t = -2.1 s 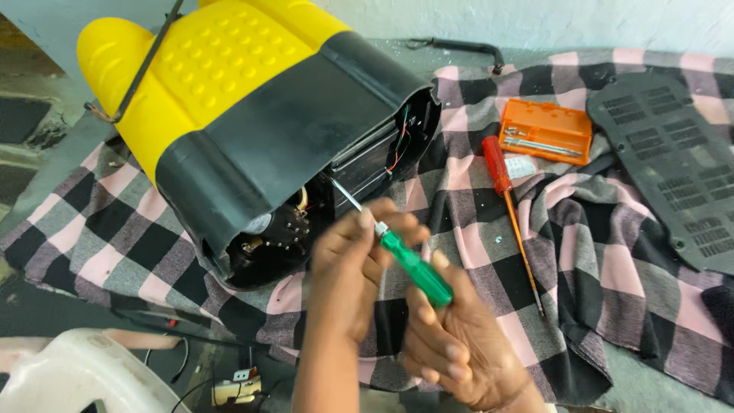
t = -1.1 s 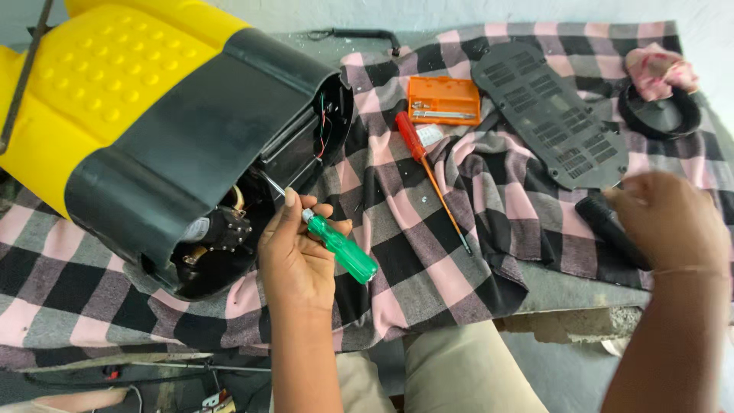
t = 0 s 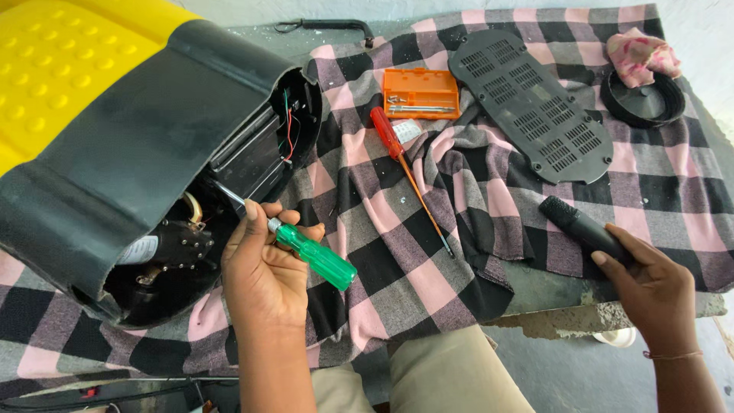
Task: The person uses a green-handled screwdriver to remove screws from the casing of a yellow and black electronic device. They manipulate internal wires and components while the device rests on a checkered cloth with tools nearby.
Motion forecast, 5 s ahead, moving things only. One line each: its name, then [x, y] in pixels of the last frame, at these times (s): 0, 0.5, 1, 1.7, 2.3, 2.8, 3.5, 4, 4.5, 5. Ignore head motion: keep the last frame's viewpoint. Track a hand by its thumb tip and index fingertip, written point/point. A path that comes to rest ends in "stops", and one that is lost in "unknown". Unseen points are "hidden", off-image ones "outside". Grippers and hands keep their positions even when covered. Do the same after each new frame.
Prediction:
green-handled screwdriver: [291, 237] [286, 237] [282, 239] [286, 238] [294, 228] [293, 222] [291, 226] [289, 233] [291, 232] [304, 235]
black handheld microphone: [589, 233] [584, 226] [584, 222] [582, 214] [580, 215] [585, 212] [593, 208] [579, 211] [581, 205] [581, 205]
left hand: [245, 208]/[272, 211] [240, 207]/[267, 209] [234, 209]/[263, 211] [239, 208]/[267, 212] [253, 202]/[275, 205] [257, 196]/[278, 200] [256, 194]/[268, 209] [251, 200]/[262, 215] [254, 198]/[265, 219] [293, 223]/[300, 211]
right hand: [594, 255]/[609, 227] [595, 246]/[605, 228] [611, 242]/[607, 223] [581, 220]/[594, 219] [571, 225]/[583, 221] unknown

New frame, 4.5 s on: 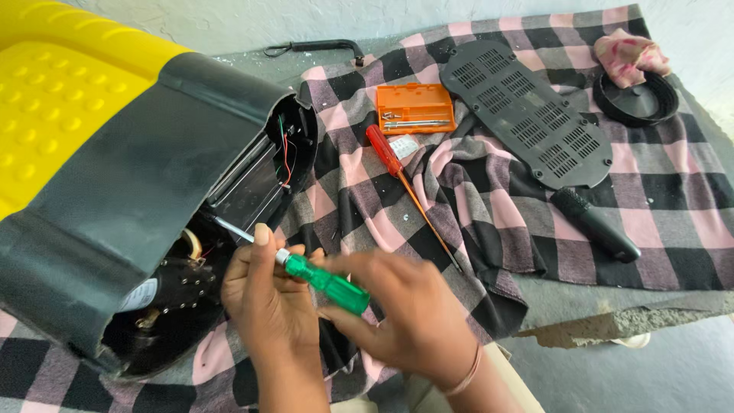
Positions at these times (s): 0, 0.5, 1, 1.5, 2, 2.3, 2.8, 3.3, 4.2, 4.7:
black handheld microphone: [595, 225] [595, 225] [595, 225] [595, 225] [589, 221] [590, 221] [579, 214] [572, 208] [564, 208] [562, 206]
left hand: [257, 232]/[269, 253] [298, 254]/[304, 240] [296, 250]/[291, 255] [296, 267]/[296, 242] [311, 273]/[307, 247] [315, 267]/[309, 245] [316, 268]/[311, 245] [319, 268]/[312, 245] stops
right hand: [324, 313]/[330, 266] [361, 284]/[345, 313] [339, 323]/[350, 291] [509, 268]/[506, 242] [589, 240]/[610, 217] [595, 241]/[612, 224] [587, 242]/[599, 217] [552, 224]/[593, 211] [554, 223]/[579, 217] [554, 223]/[580, 216]

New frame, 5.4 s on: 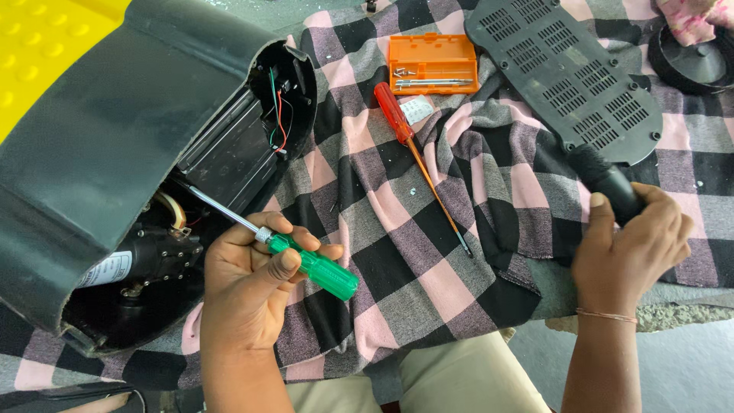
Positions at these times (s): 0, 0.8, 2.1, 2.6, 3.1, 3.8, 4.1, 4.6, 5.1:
green-handled screwdriver: [280, 243] [280, 245] [264, 257] [266, 255] [271, 254] [271, 251] stops
black handheld microphone: [609, 186] [597, 186] [597, 186] [596, 178] [508, 180] [386, 244] stops
left hand: [294, 253]/[288, 228] [296, 255]/[289, 229] [228, 243]/[245, 218] [231, 242]/[247, 218] [243, 240]/[255, 218] [242, 238]/[255, 218] [246, 238]/[255, 218] stops
right hand: [599, 214]/[630, 206] [473, 233]/[483, 189] [571, 197]/[594, 177] [595, 188]/[610, 177] [527, 195]/[525, 175] [418, 238]/[378, 245] [416, 237]/[378, 246] [415, 234]/[376, 243] [406, 240]/[375, 240]

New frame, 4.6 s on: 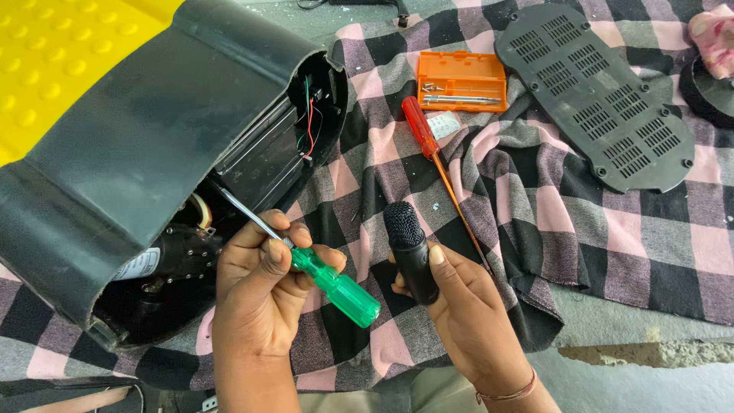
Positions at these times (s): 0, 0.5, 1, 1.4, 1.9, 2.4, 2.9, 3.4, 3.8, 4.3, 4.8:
black handheld microphone: [411, 254] [409, 253] [404, 253] [400, 253] [403, 252] [409, 255] [413, 252] [426, 234] [438, 242] [447, 231] [446, 228]
left hand: [278, 244]/[288, 226] [280, 244]/[287, 225] [280, 244]/[287, 225] [280, 243]/[288, 225] [282, 245]/[290, 226] [281, 244]/[289, 226] [281, 244]/[286, 226] [281, 246]/[286, 227] [293, 254]/[294, 238] [290, 250]/[295, 235] [289, 249]/[294, 233]
right hand: [439, 250]/[398, 256] [430, 256]/[398, 253] [428, 263]/[403, 246] [436, 261]/[403, 244] [430, 265]/[402, 243] [428, 261]/[408, 247] [434, 255]/[406, 247] [438, 249]/[435, 223] [448, 252]/[448, 225] [462, 245]/[448, 221] [472, 246]/[449, 219]

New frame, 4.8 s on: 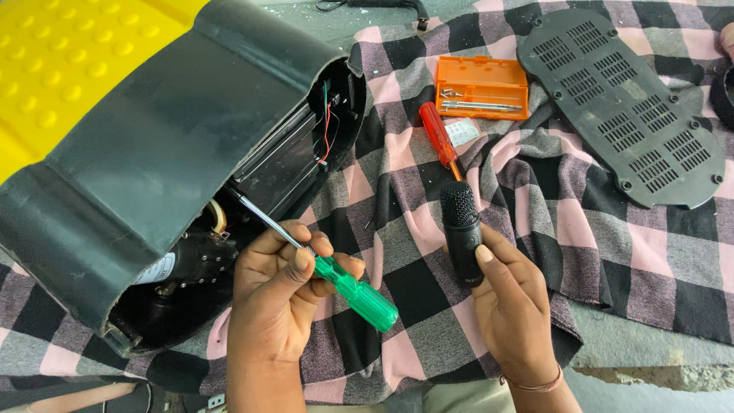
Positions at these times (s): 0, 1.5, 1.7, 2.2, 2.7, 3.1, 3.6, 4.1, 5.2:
green-handled screwdriver: [326, 267] [320, 276] [315, 283] [336, 250] stops
black handheld microphone: [462, 234] [479, 232] [484, 237] [478, 230] [477, 230] [478, 230] [480, 230] [479, 230] [553, 235]
left hand: [304, 253]/[309, 237] [292, 261]/[298, 241] [284, 265]/[294, 244] [316, 239]/[314, 225] [312, 238]/[312, 225] [304, 238]/[307, 224] [309, 238]/[309, 223] stops
right hand: [488, 254]/[465, 225] [499, 249]/[467, 232] [508, 253]/[475, 233] [502, 243]/[469, 227] [498, 239]/[467, 223] [499, 237]/[468, 226] [504, 236]/[468, 228] [500, 235]/[467, 226] [442, 272]/[441, 222]

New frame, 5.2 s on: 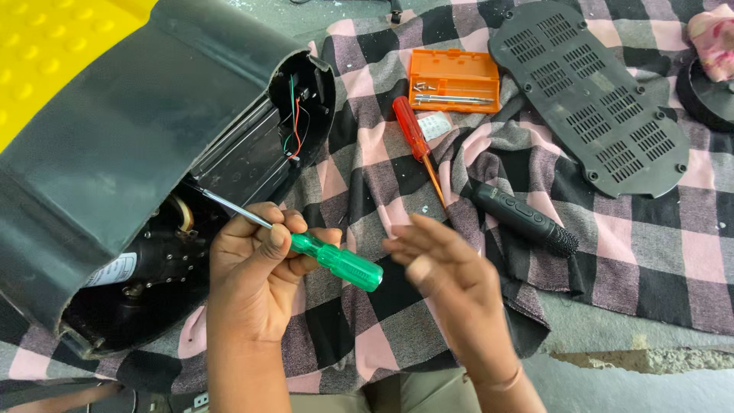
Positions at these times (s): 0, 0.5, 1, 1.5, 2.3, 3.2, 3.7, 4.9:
green-handled screwdriver: [300, 243] [275, 262] [266, 281] [258, 268] [270, 275] [259, 278] [252, 271] [246, 265]
left hand: [280, 231]/[280, 219] [253, 208]/[264, 228] [236, 233]/[238, 215] [216, 231]/[224, 211] [204, 228]/[225, 196] [200, 213]/[202, 184] [178, 205]/[187, 189] [194, 209]/[209, 207]
right hand: [413, 261]/[414, 212] [322, 328]/[324, 288] [332, 289]/[288, 327] [331, 340]/[320, 305] [330, 306]/[303, 333] [274, 344]/[288, 320] [286, 338]/[302, 312] [244, 365]/[257, 319]

